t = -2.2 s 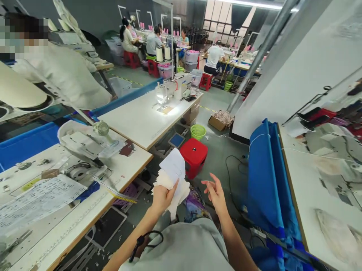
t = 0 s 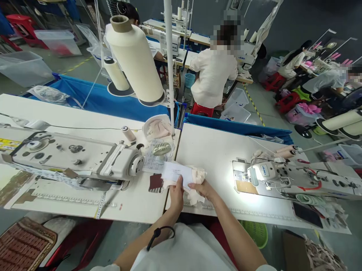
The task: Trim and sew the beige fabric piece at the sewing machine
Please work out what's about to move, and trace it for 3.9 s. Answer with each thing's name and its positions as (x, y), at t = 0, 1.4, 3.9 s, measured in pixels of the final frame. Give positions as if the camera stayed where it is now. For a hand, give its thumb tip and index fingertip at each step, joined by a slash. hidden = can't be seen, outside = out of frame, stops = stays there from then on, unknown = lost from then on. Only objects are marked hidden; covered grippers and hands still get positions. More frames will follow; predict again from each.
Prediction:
bundle of beige fabric pieces: (194, 184) (228, 202) (188, 245)
white paper sheet: (176, 175) (222, 186) (222, 186)
left hand: (180, 177)/(181, 174) (228, 212)/(230, 213) outside
right hand: (188, 186)/(186, 178) (235, 195)/(235, 187) outside

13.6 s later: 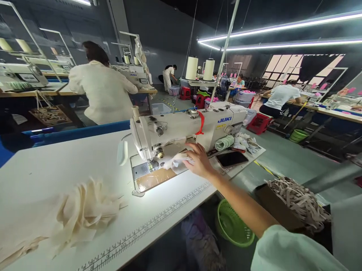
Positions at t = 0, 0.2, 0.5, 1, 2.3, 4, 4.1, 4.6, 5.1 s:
small folded beige fabric piece: (173, 161) (194, 208) (223, 239) (229, 228) (223, 233) (237, 235) (247, 230) (264, 227) (275, 232)
small white paper label: (180, 159) (206, 198) (227, 230) (229, 227) hidden (239, 251) (241, 242) (251, 233) (246, 218)
right hand: (185, 160)/(185, 158) (205, 199)/(206, 197) (229, 232)/(226, 229) (242, 226)/(237, 222) (227, 239)/(225, 215) (240, 240)/(237, 239) (253, 236)/(249, 235) (269, 227)/(266, 231) (281, 234)/(279, 241)

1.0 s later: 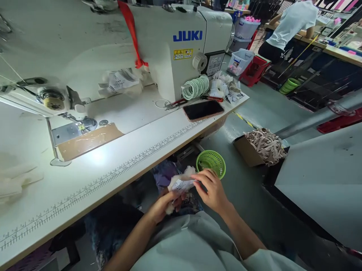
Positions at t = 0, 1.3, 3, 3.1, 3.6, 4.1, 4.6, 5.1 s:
small folded beige fabric piece: (181, 185) (178, 188) (199, 183) (211, 178) (229, 171) (237, 175) (215, 177) (52, 166)
small white paper label: (182, 184) hidden (198, 196) (203, 187) (217, 177) (216, 166) hidden hidden
left hand: (182, 194)/(184, 197) (178, 193)/(181, 178) (197, 184)/(201, 182) (206, 178)/(209, 182) (223, 171)/(219, 174) (219, 161)/(217, 161) (217, 175)/(214, 177) (9, 192)/(69, 186)
right hand: (196, 182)/(191, 178) (181, 192)/(180, 173) (202, 186)/(199, 186) (215, 182)/(211, 181) (233, 171)/(230, 174) (241, 176)/(239, 180) (212, 181)/(211, 184) (51, 184)/(75, 178)

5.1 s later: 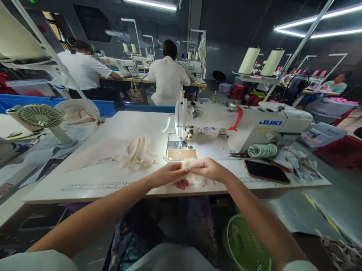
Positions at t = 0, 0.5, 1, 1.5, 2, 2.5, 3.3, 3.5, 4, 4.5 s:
small folded beige fabric piece: (192, 165) (169, 143) (169, 144) (177, 150) (172, 151) (169, 151) (168, 147) (170, 148) (169, 146) (162, 156)
left hand: (194, 170)/(188, 177) (163, 144)/(161, 146) (163, 146)/(162, 148) (171, 151)/(170, 162) (170, 152)/(170, 159) unknown
right hand: (188, 172)/(189, 174) (167, 145)/(170, 147) (169, 146)/(173, 148) (181, 152)/(182, 153) (165, 169)/(166, 162) (169, 151)/(167, 150) (168, 148)/(172, 151) (170, 148)/(174, 151) (171, 155)/(171, 156) (169, 160)/(168, 162)

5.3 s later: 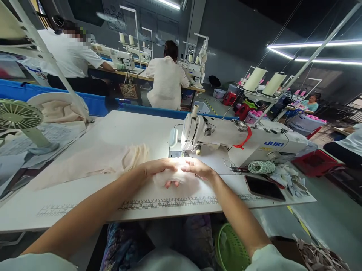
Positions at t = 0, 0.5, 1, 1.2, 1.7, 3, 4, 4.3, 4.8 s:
small folded beige fabric piece: (178, 170) (181, 168) (218, 162) (222, 160) (222, 159) (211, 159) stops
smartphone in a pinkish case: (265, 188) (265, 188) (265, 188) (265, 188) (263, 184) (154, 185) (151, 181) (157, 184) (155, 180)
left hand: (181, 172)/(186, 175) (183, 167)/(183, 171) (213, 164)/(209, 166) (216, 159)/(214, 161) (219, 160)/(219, 152) (152, 171)/(169, 169) (141, 172)/(159, 171) (151, 174)/(168, 173) (144, 172)/(159, 169)
right hand: (181, 170)/(174, 164) (180, 167)/(181, 168) (219, 162)/(220, 163) (233, 163)/(231, 157) (273, 194)/(258, 179) (201, 201)/(189, 193) (161, 187)/(157, 172) (163, 169)/(166, 174) (153, 188)/(156, 174)

